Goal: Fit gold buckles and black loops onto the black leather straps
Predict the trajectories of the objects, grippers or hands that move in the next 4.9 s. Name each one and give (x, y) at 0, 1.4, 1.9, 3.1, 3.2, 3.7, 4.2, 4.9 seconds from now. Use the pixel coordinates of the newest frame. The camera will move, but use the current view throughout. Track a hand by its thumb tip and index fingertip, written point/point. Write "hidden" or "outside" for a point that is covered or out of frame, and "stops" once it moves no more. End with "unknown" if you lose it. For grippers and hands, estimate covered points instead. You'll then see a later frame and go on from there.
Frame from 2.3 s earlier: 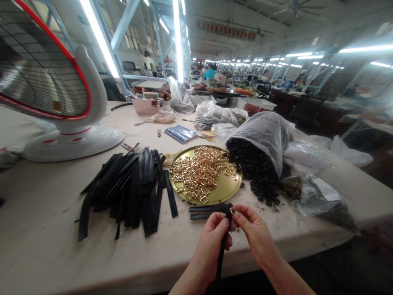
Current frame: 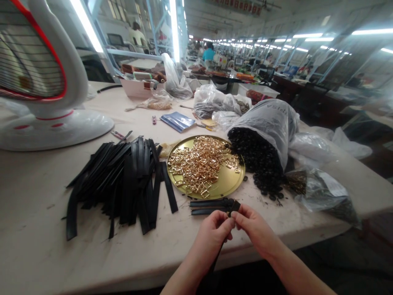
black leather strap: (221, 239) (227, 244) (224, 236) (234, 227) (233, 226) (231, 225) (230, 235) (234, 241)
gold buckle: (230, 215) (232, 221) (229, 221) (238, 226) (237, 224) (233, 223) (234, 227) (240, 233)
left hand: (235, 217)/(231, 225) (238, 228)/(236, 231) (231, 229)/(233, 228) (237, 227)/(235, 236) (236, 225)/(235, 235) (232, 220)/(233, 234) (241, 234)/(239, 242) (243, 239)/(241, 250)
right hand: (233, 213)/(233, 218) (235, 220)/(232, 219) (231, 220)/(229, 218) (243, 219)/(239, 229) (242, 217)/(239, 227) (239, 216)/(235, 225) (241, 226)/(239, 230) (244, 234)/(243, 237)

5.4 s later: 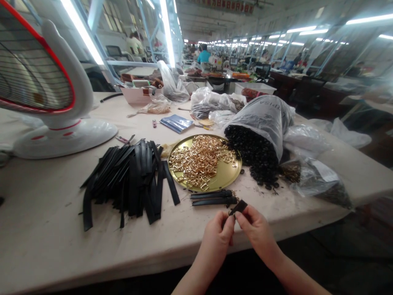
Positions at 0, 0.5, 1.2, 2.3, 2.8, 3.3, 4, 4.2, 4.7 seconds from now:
black leather strap: (228, 220) (230, 216) (223, 204) (223, 211) (227, 208) (224, 216) (226, 220) (228, 223) (226, 228)
gold buckle: (232, 213) (229, 215) hidden hidden (226, 212) (230, 210) (237, 205) (238, 211) (241, 214)
left hand: (234, 216)/(232, 226) (233, 219)/(230, 224) (227, 206)/(225, 211) (228, 212)/(226, 217) (228, 214)/(227, 197) (227, 212)/(221, 201) (229, 226)/(231, 218) (232, 225)/(231, 223) (230, 235)/(227, 226)
right hand: (236, 213)/(237, 219) (235, 216)/(234, 218) (249, 189)/(246, 186) (235, 205)/(230, 193) (232, 212)/(230, 211) (231, 213)/(227, 210) (234, 208)/(235, 203) (234, 216)/(234, 212) (237, 219)/(238, 216)

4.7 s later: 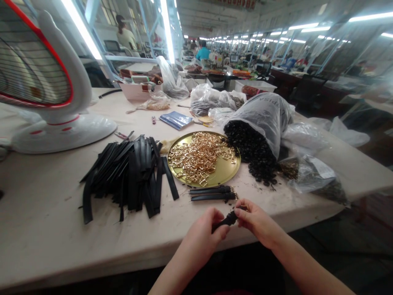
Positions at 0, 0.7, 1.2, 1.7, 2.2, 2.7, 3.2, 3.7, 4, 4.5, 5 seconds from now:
black leather strap: (223, 222) (224, 219) (222, 217) (226, 226) (224, 221) (204, 206) stops
black leather strap: (171, 179) (171, 179) (171, 179) (171, 179) (171, 179) (171, 179) (163, 185) (199, 245) (223, 226) (211, 204) (217, 209)
gold buckle: (238, 209) (238, 207) (240, 210) (240, 216) (235, 215) (233, 202) stops
small black loop: hidden hidden hidden hidden hidden hidden hidden hidden hidden (249, 163) (243, 169)
left hand: (227, 229)/(225, 220) (230, 226)/(227, 208) (229, 221)/(225, 219) (226, 232)/(226, 231) (225, 224)/(226, 225) (191, 190)/(190, 192) (169, 190)/(169, 185) (222, 250)/(228, 257) (224, 231)/(223, 238) (218, 191)/(218, 196) (223, 191)/(225, 195)
right hand: (235, 214)/(236, 211) (229, 211)/(233, 211) (229, 212)/(231, 212) (235, 223)/(232, 217) (232, 217)/(232, 217) (236, 200)/(236, 197) (238, 200)/(237, 198) (235, 220)/(239, 232) (233, 210)/(236, 224) (251, 170)/(251, 172) (243, 171)/(244, 174)

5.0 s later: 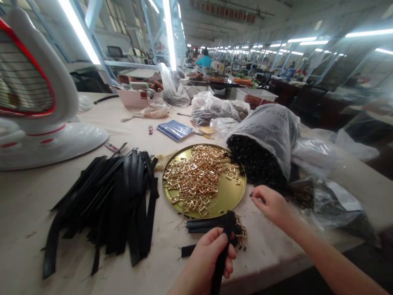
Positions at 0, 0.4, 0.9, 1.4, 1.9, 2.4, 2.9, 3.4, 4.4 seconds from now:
black leather strap: (222, 256) (231, 268) (253, 278) (259, 281) (243, 245) (250, 280) (248, 275) (247, 260) hidden
small black loop: (252, 195) (239, 221) (246, 219) (246, 217) (256, 216) (259, 225) (256, 223) (256, 235) hidden
left hand: (229, 232)/(232, 237) (232, 245)/(239, 237) (249, 247)/(253, 238) (254, 247)/(259, 239) (250, 242)/(254, 236) (256, 254)/(258, 259) (254, 249)/(256, 253) (252, 253)/(252, 259) unknown
right hand: (252, 198)/(253, 202) (241, 217)/(235, 215) (247, 216)/(241, 215) (247, 216)/(242, 219) (258, 215)/(251, 214) (261, 223)/(254, 222) (256, 219)/(250, 220) (254, 236)/(251, 233) (231, 180)/(234, 178)

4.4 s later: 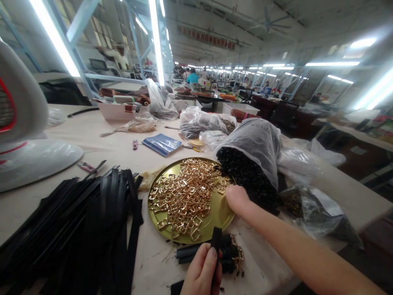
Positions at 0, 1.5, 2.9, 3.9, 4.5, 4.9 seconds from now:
black leather strap: hidden (212, 294) outside outside outside outside
gold buckle: (226, 190) (222, 261) (228, 291) (222, 290) (223, 292) (221, 294)
right hand: (225, 195)/(227, 193) (228, 269)/(228, 252) (233, 267)/(236, 280) (228, 290)/(231, 293) outside (229, 287)/outside

